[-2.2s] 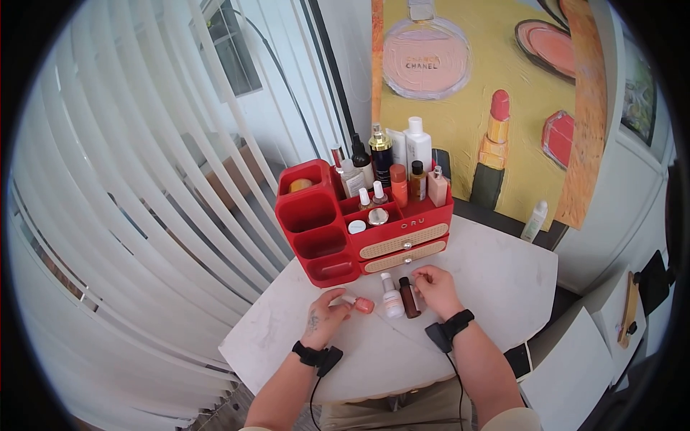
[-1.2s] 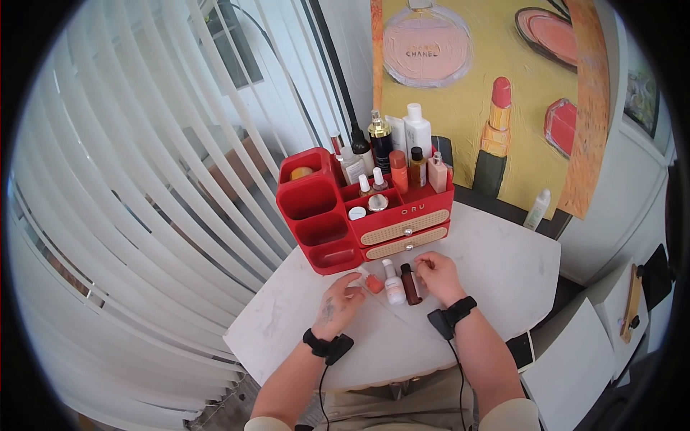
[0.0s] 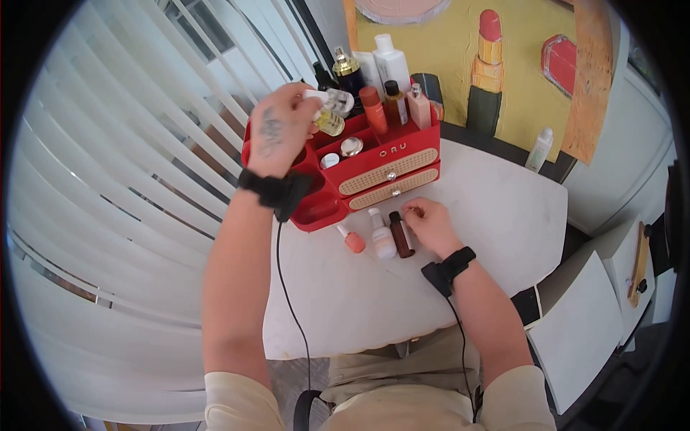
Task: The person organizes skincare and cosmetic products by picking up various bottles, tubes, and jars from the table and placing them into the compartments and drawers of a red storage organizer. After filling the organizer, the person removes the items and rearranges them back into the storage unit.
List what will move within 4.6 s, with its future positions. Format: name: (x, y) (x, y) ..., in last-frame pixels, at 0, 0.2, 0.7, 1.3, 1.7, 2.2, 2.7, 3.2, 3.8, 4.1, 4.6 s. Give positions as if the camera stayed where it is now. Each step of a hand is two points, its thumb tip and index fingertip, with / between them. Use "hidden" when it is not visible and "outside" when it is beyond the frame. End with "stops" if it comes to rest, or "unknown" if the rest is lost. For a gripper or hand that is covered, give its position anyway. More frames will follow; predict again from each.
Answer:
clear nail polish bottle: (335, 101) (329, 184) (354, 254) (357, 248) (354, 258) stops
yellow nail oil bottle with white cap: (328, 121) (324, 209) (359, 268) (364, 260) (367, 268) (373, 276) stops
pink square foundation bottle: (419, 109) (419, 109) (419, 109) (419, 109) (419, 109) (419, 109) (419, 109) (410, 110) (399, 112) (397, 106) (415, 271)
left hand: (313, 100)/(314, 96) (301, 189)/(307, 183) (337, 263)/(338, 255) (352, 268)/(339, 247) (348, 270)/(336, 247) (375, 300)/(389, 281) (370, 290)/(385, 274) (370, 289)/(385, 271) (365, 285)/(380, 270) stops
right hand: (408, 213)/(406, 210) (408, 213)/(406, 210) (409, 212)/(405, 210) (408, 212)/(404, 212) (409, 210)/(405, 209) (407, 210)/(403, 210) (437, 162)/(438, 158) (405, 106)/(428, 99) (397, 103)/(415, 102) (398, 97)/(421, 93) (438, 253)/(438, 260)

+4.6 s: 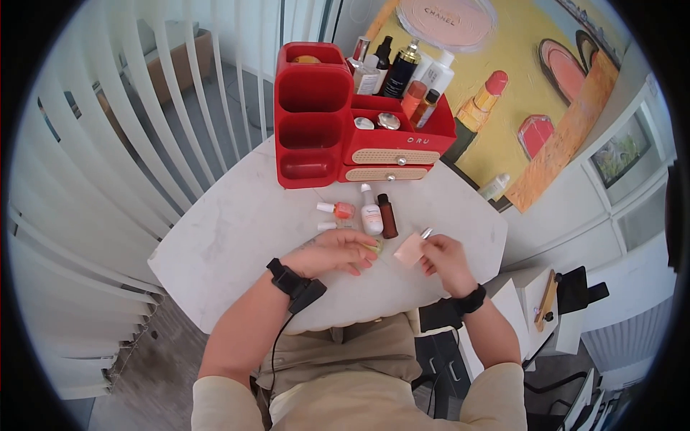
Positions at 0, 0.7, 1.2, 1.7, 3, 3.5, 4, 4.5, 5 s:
pink square foundation bottle: (411, 250) (396, 251) stops
orange cosmetic bottle: (413, 99) (413, 99) (413, 99) (414, 100) (369, 216) (362, 213) stops
amber oil bottle with black cap: (425, 109) (425, 109) (425, 109) (424, 115) (362, 235) (357, 243) stops
left hand: (363, 253)/(374, 245) (362, 254)/(374, 246) (361, 255)/(374, 247) (360, 256)/(373, 247) (360, 269)/(371, 265) (361, 266)/(374, 257) (363, 271)/(377, 259) (362, 266)/(375, 255) (361, 269)/(373, 262)
right hand: (428, 240)/(423, 246) (434, 227)/(439, 210) (430, 103)/(438, 80) (426, 99)/(424, 84) (381, 222)/(386, 207) (395, 230)/(404, 215) (395, 246)/(410, 211) (415, 238)/(426, 211) (453, 96)/(470, 89)

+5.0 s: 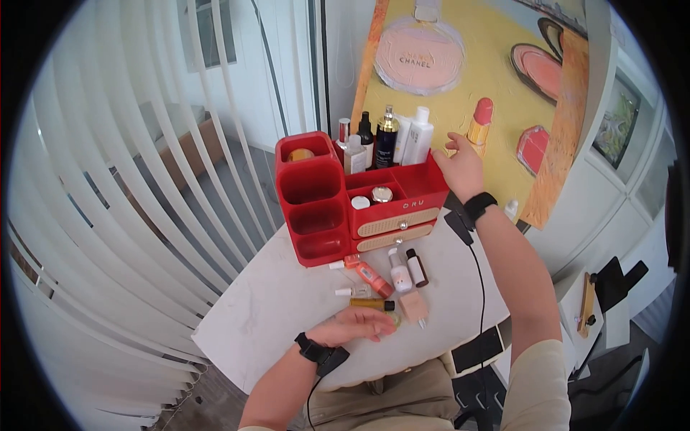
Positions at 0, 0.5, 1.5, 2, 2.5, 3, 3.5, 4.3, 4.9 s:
large white lotion bottle: (417, 139) (417, 137) (398, 347) (379, 351) stops
red drawer with woven front: (400, 222) (400, 222) (400, 222) (400, 222) (400, 222) (400, 222) (400, 222) (407, 235) (414, 258)
round powder jar with black lid: hidden hidden hidden hidden hidden hidden hidden (425, 216) (435, 232)
left hand: (379, 330)/(391, 321) (377, 328)/(390, 318) (348, 299)/(370, 311) (324, 290)/(349, 300) (307, 276)/(315, 268) (317, 275)/(326, 267) (308, 275)/(320, 269) (314, 275)/(324, 268) (317, 275)/(328, 268)
right hand: (435, 152)/(450, 138) (420, 126)/(434, 121) (423, 354)/(413, 349) (424, 361)/(420, 369) (481, 244)/(473, 247) (460, 230)/(450, 230) (448, 236)/(441, 240) (409, 240)/(415, 246) (433, 248)/(444, 242)

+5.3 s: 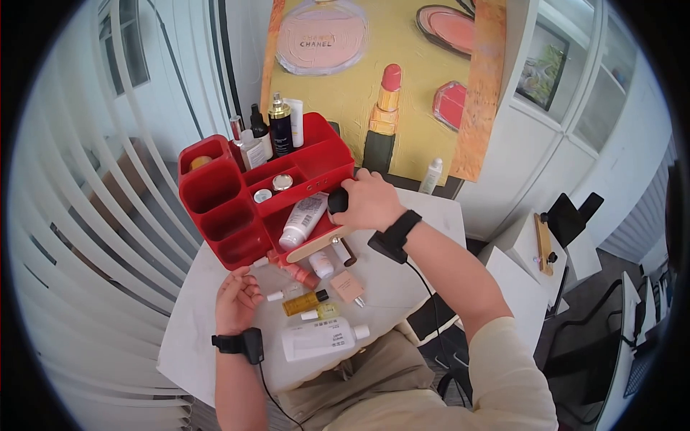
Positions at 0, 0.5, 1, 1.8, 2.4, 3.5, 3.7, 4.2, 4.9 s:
red drawer with woven front: (329, 240) (329, 240) (329, 240) (329, 240) (329, 240) (329, 240) (329, 240) (329, 240) (314, 212)
round powder jar with black lid: (341, 201) (339, 201) (402, 200) (389, 257) (389, 257) (389, 257) (390, 258) (386, 260) (382, 263)
large white tube with printed text: (303, 220) (303, 220) (303, 220) (303, 220) (313, 208) (228, 305) (227, 308) (233, 309) (233, 315)
left hand: (236, 276)/(246, 269) (236, 275)/(247, 268) (236, 275)/(247, 267) (304, 242)/(299, 226) (317, 226)/(296, 223) (243, 322)/(219, 317) (239, 327)/(207, 311) (254, 335)/(228, 312) (183, 299)/(189, 290)
right hand: (339, 217)/(352, 193) (338, 219)/(356, 198) (397, 209)/(417, 178) (405, 208)/(398, 206) (418, 204)/(409, 201) (410, 214)/(403, 208) (403, 239)/(396, 225) (387, 257)/(386, 234) (325, 236)/(323, 224)

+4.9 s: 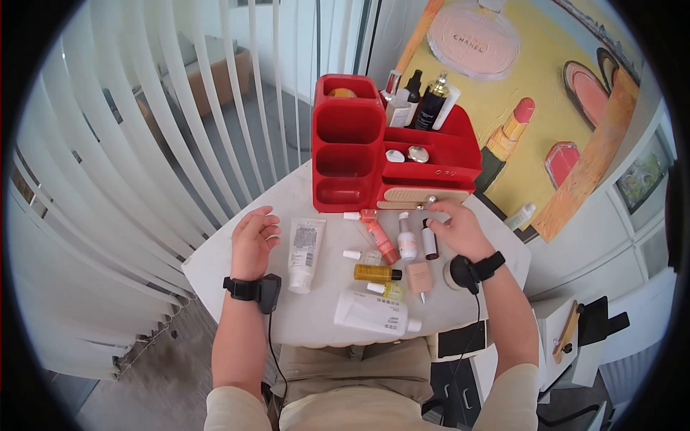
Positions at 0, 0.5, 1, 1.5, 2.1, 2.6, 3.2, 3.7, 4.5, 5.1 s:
small dark jar with silver lid: (418, 154) (418, 154) (418, 154) (418, 154) (419, 175) (419, 193) (419, 250) stops
small brown bottle with black cap: (429, 240) (429, 240) (429, 240) (429, 240) (429, 240) (429, 240) (429, 240) (429, 240) (450, 236) (453, 236)
left hand: (261, 215)/(270, 209) (297, 249)/(285, 218) (309, 255)/(298, 228) (289, 227)/(289, 221) stops
right hand: (432, 223)/(433, 211) (392, 327)/(391, 297) (397, 330)/(396, 305) (422, 164)/(432, 144) (405, 156)/(417, 146) (426, 194)/(427, 182) (436, 198)/(438, 192) (489, 110)/(493, 106) (457, 223)/(454, 224) (447, 102)/(449, 105)

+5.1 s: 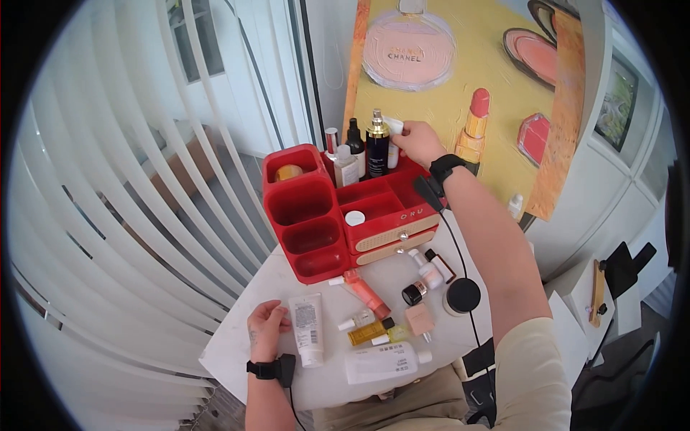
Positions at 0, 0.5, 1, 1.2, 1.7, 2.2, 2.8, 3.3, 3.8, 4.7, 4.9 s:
slim white tube with silver cap: (394, 141) (470, 142) (459, 254) (454, 257) stops
navy pump bottle with gold top: (377, 145) (377, 145) (377, 145) (377, 145) (377, 145) (377, 145) (377, 145) (383, 149) (396, 131) (371, 309) (377, 309)
left hand: (281, 308)/(281, 304) (281, 308)/(282, 303) (279, 308)/(282, 303) (281, 308)/(282, 303) (280, 309)/(281, 303) (287, 310)/(286, 306) (379, 166)/(365, 136) (394, 131)/(380, 114) (396, 111)/(386, 107) (344, 298)/(337, 294) (345, 300)/(334, 289)
right hand: (392, 138)/(396, 138) (484, 128)/(478, 135) (467, 245)/(468, 249) (469, 246)/(466, 249) (480, 215)/(479, 215) (480, 238)/(474, 237) (481, 230)/(474, 226) stops

